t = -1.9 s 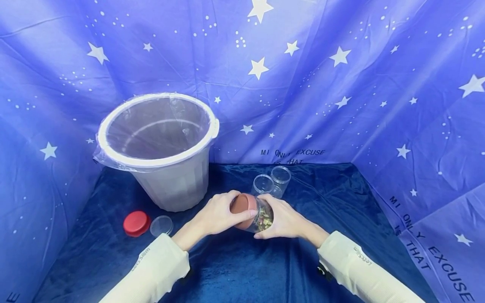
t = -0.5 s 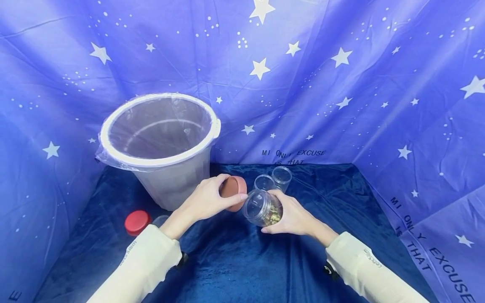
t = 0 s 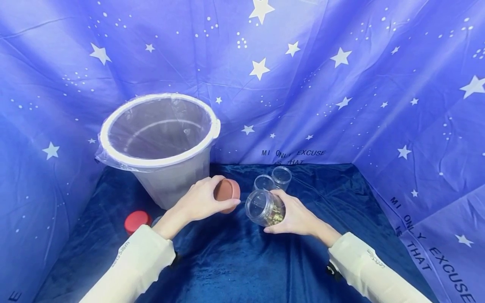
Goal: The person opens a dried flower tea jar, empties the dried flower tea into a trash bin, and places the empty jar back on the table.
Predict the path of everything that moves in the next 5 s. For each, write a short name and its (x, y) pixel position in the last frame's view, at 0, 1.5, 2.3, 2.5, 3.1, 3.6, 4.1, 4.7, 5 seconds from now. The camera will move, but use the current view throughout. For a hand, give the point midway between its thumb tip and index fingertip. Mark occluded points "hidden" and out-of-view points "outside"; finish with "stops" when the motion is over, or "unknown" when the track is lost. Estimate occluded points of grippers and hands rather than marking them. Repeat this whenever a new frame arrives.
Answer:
brownish-pink jar lid: (227, 194) (208, 213) (200, 229) (199, 236) (195, 236) stops
left hand: (238, 192) (217, 212) (207, 233) (206, 239) stops

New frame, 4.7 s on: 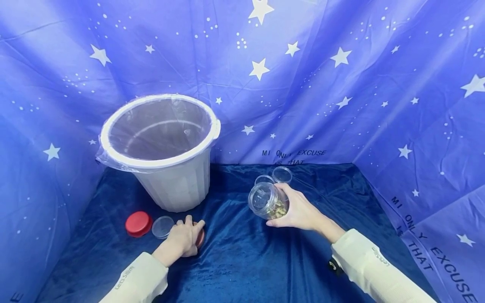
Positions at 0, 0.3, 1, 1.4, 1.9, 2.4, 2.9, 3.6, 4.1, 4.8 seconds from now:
clear flower tea jar: (268, 201) (268, 201) (270, 199) (270, 197) (270, 192) (270, 188) (271, 188) (269, 184) stops
left hand: (203, 239) (204, 241) (216, 225) (225, 214) (228, 200) (226, 187) (219, 171) (193, 141) (161, 124) (115, 115)
right hand: (275, 206) (276, 206) (277, 204) (278, 202) (277, 196) (276, 191) (277, 191) (275, 187) stops

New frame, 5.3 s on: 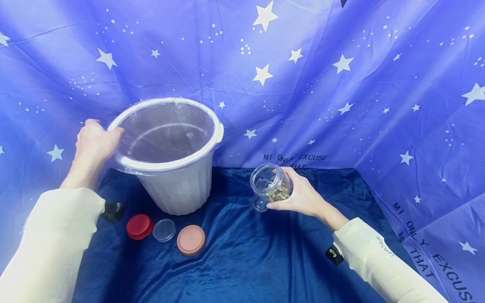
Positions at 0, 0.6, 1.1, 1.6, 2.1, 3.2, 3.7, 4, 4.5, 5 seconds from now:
clear flower tea jar: (271, 184) (270, 181) (267, 173) (264, 158) (260, 135) (249, 109) (233, 106) (226, 110) (220, 111) (212, 114)
left hand: (111, 124) (116, 138) stops
right hand: (278, 188) (277, 185) (274, 177) (271, 162) (268, 139) (257, 110) (243, 105) (237, 111) (231, 111) (225, 113)

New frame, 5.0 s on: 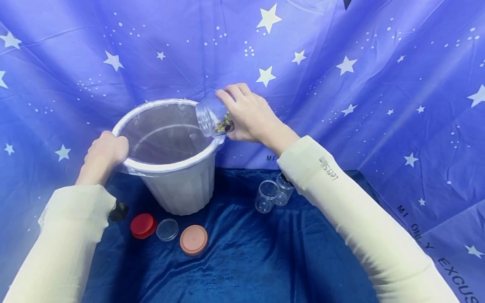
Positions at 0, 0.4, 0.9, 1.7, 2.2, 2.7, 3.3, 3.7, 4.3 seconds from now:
clear flower tea jar: (215, 115) (212, 117) (206, 122) (200, 124) (199, 124) (209, 122) (207, 118) (204, 120) (198, 124)
right hand: (228, 114) (225, 115) (219, 112) (210, 110) (212, 113) (220, 120) (222, 117) (215, 120) (208, 118)

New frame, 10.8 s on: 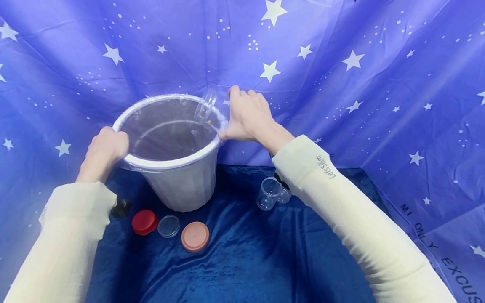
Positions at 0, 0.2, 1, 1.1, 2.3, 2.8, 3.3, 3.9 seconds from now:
clear flower tea jar: (214, 109) (221, 102) (244, 98) (246, 96) (288, 102) (301, 114) (314, 129) (323, 140)
right hand: (231, 115) (235, 108) (252, 103) (255, 101) (294, 106) (307, 115) (320, 128) (330, 140)

